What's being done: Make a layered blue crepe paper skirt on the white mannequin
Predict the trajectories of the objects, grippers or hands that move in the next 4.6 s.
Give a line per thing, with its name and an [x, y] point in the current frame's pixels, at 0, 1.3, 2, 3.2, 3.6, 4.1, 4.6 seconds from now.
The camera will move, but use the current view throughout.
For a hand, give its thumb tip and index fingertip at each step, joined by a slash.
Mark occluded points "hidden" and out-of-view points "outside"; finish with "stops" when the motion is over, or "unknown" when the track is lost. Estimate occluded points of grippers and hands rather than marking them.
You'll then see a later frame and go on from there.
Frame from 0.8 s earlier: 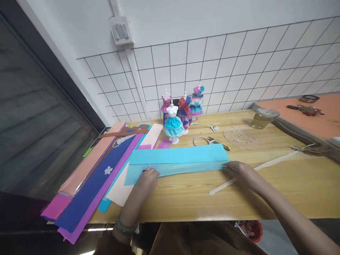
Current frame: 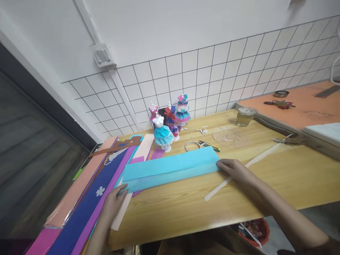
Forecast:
blue crepe paper sheet: [171, 169] [180, 170] [183, 169] [194, 192] stops
purple crepe paper scrap: [158, 154] [158, 154] [158, 154] [152, 168] [126, 160] [122, 163] [118, 165]
left hand: [127, 190]/[127, 184] [130, 184]/[129, 176] [135, 174]/[132, 168] [150, 182]/[149, 178] [125, 160]/[126, 159] unknown
right hand: [217, 165]/[221, 171] [220, 162]/[221, 163] [221, 163]/[221, 162] [184, 186]/[178, 186] [184, 185]/[178, 186] [183, 185]/[178, 185] [187, 182]/[178, 180]

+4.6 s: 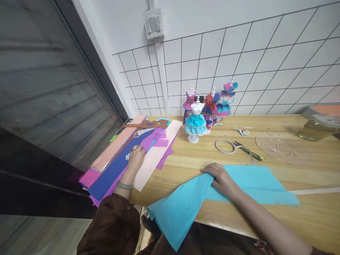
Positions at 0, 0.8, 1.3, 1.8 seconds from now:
pale pink folded crepe paper: [156, 155] [155, 155] [150, 147] [149, 150]
left hand: [145, 152]/[147, 149] [151, 152]/[146, 155] [143, 145]/[140, 147] [165, 167]/[164, 154]

